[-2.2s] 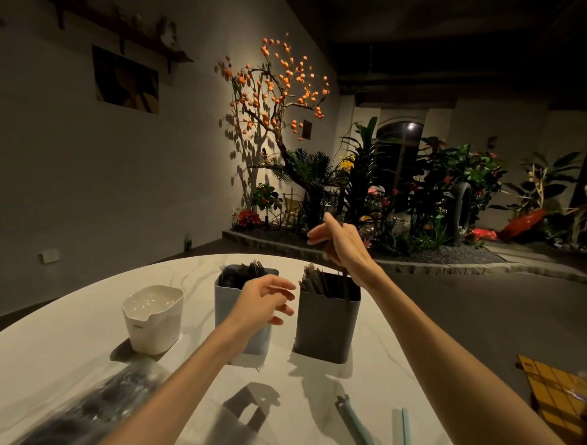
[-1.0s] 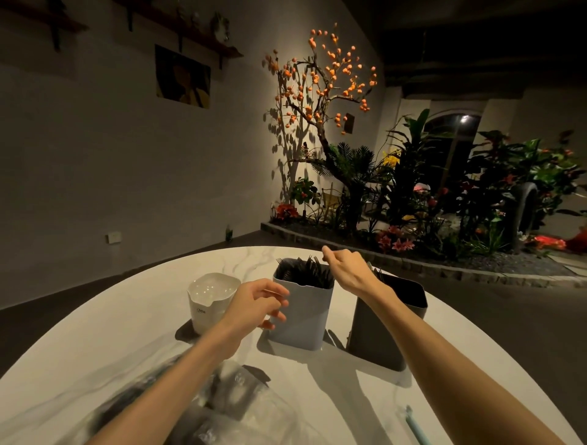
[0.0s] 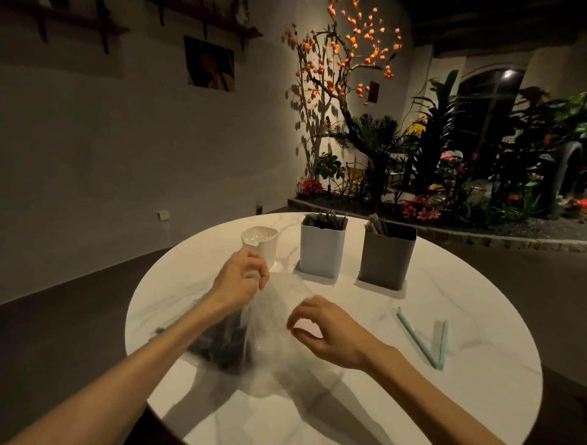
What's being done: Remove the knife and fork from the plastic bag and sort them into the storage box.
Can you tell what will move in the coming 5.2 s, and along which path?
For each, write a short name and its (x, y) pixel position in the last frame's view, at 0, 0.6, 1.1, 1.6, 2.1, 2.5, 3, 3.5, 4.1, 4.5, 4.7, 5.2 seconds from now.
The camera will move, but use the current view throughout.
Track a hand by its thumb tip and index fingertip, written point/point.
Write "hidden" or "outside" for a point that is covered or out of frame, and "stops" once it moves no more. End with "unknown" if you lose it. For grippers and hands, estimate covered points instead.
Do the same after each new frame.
translucent plastic bag: (249, 332) (227, 327) (233, 317) (236, 319) (241, 309) (246, 324) (254, 333) (284, 345) (268, 335) stops
bunch of dark plastic cutlery, mostly forks: hidden hidden hidden hidden (226, 306) (269, 304) (291, 304) (377, 285) (334, 302) (315, 306) (318, 306) (323, 300)
left hand: (253, 282)/(268, 284) (213, 325)/(226, 267) (195, 312)/(199, 249) (198, 317)/(200, 253) (219, 313)/(216, 248) (257, 348)/(248, 273) (256, 320)/(247, 262) (310, 319)/(316, 317) (330, 268)/(343, 286) (318, 281)/(324, 288) (318, 283)/(329, 289) (324, 284)/(333, 286)
right hand: (291, 327)/(285, 322) (251, 347)/(249, 305) (226, 319)/(241, 309) (212, 326)/(223, 312) (230, 311)/(236, 310) (255, 305)/(258, 313) (279, 311)/(275, 314) (364, 286)/(359, 286) (325, 291)/(319, 291) (317, 301)/(311, 297) (325, 293)/(317, 290) (328, 279)/(316, 286)

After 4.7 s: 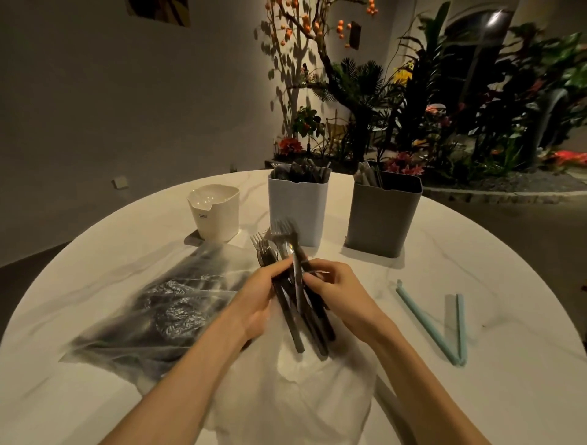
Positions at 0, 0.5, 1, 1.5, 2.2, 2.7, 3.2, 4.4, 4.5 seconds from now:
bunch of dark plastic cutlery, mostly forks: (294, 289) (300, 282) (302, 284) (301, 286) (297, 293) (294, 294) (281, 287) (227, 250) (237, 257)
bunch of dark plastic knives: hidden hidden hidden hidden hidden hidden (321, 242) (306, 232) (311, 230)
left hand: (294, 257)/(310, 264) (302, 259)/(314, 261) (304, 260)/(316, 257) (304, 257)/(311, 255) (301, 257)/(309, 261) (303, 257)/(311, 264) (285, 245)/(291, 257) (218, 220)/(242, 213) (231, 219)/(241, 225)
right hand: (304, 271)/(292, 268) (306, 253)/(290, 263) (320, 251)/(302, 263) (312, 256)/(296, 266) (307, 255)/(292, 270) (304, 264)/(292, 271) (322, 242)/(307, 250) (319, 248)/(309, 266) (323, 245)/(310, 262)

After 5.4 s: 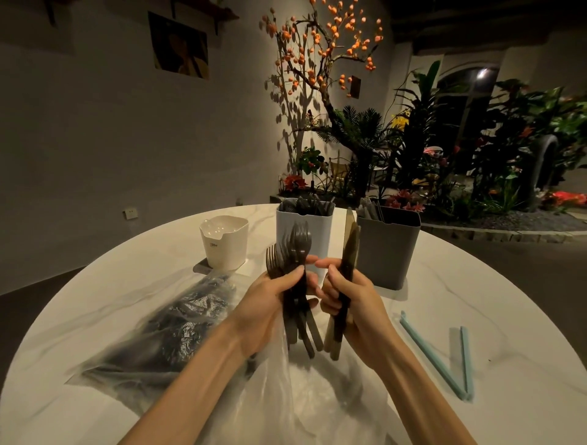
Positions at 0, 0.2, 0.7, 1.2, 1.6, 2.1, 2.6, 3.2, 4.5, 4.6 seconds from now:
bunch of dark plastic cutlery, mostly forks: (294, 286) (298, 280) (301, 295) (292, 225) (304, 301) (303, 276) (334, 176) (318, 209) (356, 154) (359, 155)
bunch of dark plastic knives: (344, 283) (352, 280) (358, 278) (376, 296) (361, 302) (387, 271) (412, 147) (375, 203) hidden hidden
left hand: (304, 269)/(320, 265) (307, 269)/(320, 266) (321, 269)/(325, 298) (312, 185)/(306, 233) (327, 302)/(324, 314) (333, 286)/(317, 299) (359, 191)/(348, 197) (338, 217)/(330, 224) (329, 203)/(334, 191) (332, 204)/(336, 193)
right hand: (325, 267)/(309, 266) (321, 265)/(316, 259) (322, 268)/(318, 263) (361, 241)/(363, 282) (332, 266)/(341, 309) (358, 243)/(365, 284) (394, 137)/(391, 164) (348, 153)/(349, 156) (352, 134)/(358, 135) (354, 135)/(361, 136)

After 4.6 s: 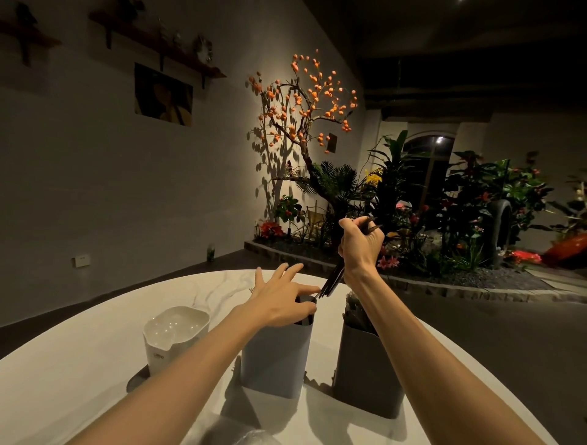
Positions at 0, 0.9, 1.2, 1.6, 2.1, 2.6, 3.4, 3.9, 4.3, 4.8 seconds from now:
translucent plastic bag: (225, 435) (225, 435) (225, 435) (225, 435) (225, 435) (225, 435) outside outside outside outside
bunch of dark plastic cutlery, mostly forks: (347, 252) (310, 283) (303, 299) (292, 300) (292, 312) stops
left hand: (313, 301)/(318, 284) (305, 316)/(297, 302) (305, 317)/(298, 287) (309, 315)/(294, 277) (277, 315)/(279, 278) outside outside outside outside outside
right hand: (341, 224)/(348, 229) (282, 263)/(293, 269) (291, 261)/(288, 272) (284, 265)/(283, 277) (273, 276)/(278, 268) outside outside outside outside outside

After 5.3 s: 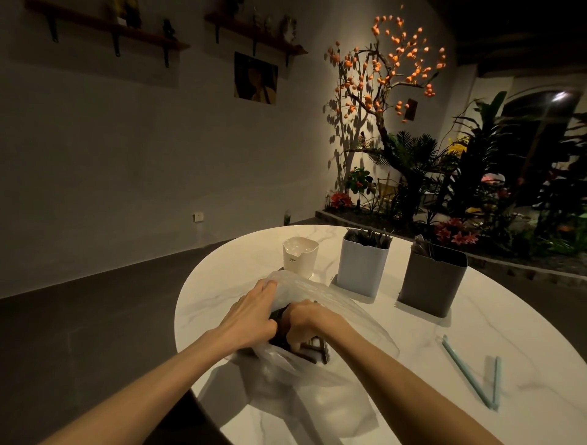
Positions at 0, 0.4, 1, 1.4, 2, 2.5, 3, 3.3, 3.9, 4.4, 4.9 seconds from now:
translucent plastic bag: (303, 337) (304, 336) (306, 335) (302, 335) (302, 343) (300, 347) (306, 338) (329, 353) (314, 341) stops
second bunch of dark plastic cutlery, mostly forks: hidden hidden hidden hidden (297, 341) (301, 331) (397, 344) (458, 335) (387, 326) (365, 336) (365, 332)
left hand: (274, 317)/(279, 291) (276, 315)/(279, 298) (276, 304)/(281, 282) (268, 324)/(280, 294) (276, 316)/(283, 292) (283, 295)/(288, 278) (316, 257)/(322, 260) (346, 290)/(353, 296) (353, 272)/(359, 281) (363, 300)/(369, 310) (354, 304)/(357, 303)
right hand: (293, 340)/(291, 329) (265, 338)/(288, 327) (275, 326)/(285, 320) (276, 330)/(283, 335) (280, 328)/(283, 326) (297, 335)/(299, 332) (374, 342)/(371, 339) (426, 324)/(423, 320) (368, 316)/(368, 316) (354, 309)/(347, 324) (382, 290)/(363, 306)

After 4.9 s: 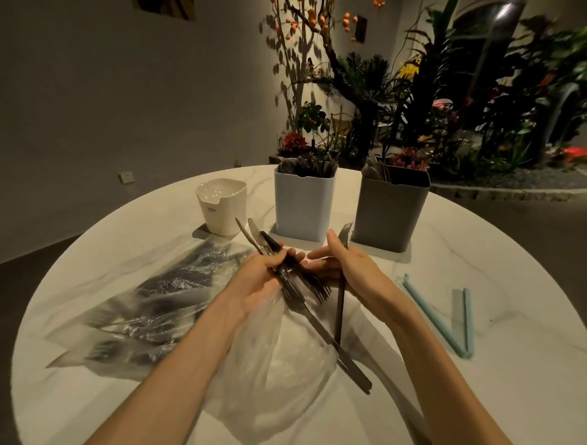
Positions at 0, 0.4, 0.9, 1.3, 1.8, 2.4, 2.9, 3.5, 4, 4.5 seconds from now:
second bunch of dark plastic cutlery, mostly forks: (307, 289) (342, 295) (347, 300) (352, 262) (351, 253) (362, 252) (343, 259) (334, 255) (337, 274) (318, 285)
small bunch of smoky plastic knives: (266, 252) (269, 252) (251, 250) (255, 252) (282, 262) (302, 280) (292, 268) (284, 264) (263, 262) (261, 261)
left hand: (292, 256)/(295, 253) (294, 243)/(301, 235) (266, 236)/(271, 229) (264, 235)/(268, 225) (301, 246)/(310, 231) (340, 271)/(339, 284) (309, 252)/(321, 249) (298, 247)/(311, 242) (271, 244)/(278, 233) (268, 241)/(275, 231)
right hand: (325, 231)/(303, 256) (337, 226)/(327, 247) (302, 292)/(317, 298) (329, 227)/(326, 250) (326, 223)/(320, 235) (344, 209)/(352, 245) (321, 225)/(319, 252) (299, 253)/(304, 260) (294, 273)/(302, 286) (280, 303)/(290, 301)

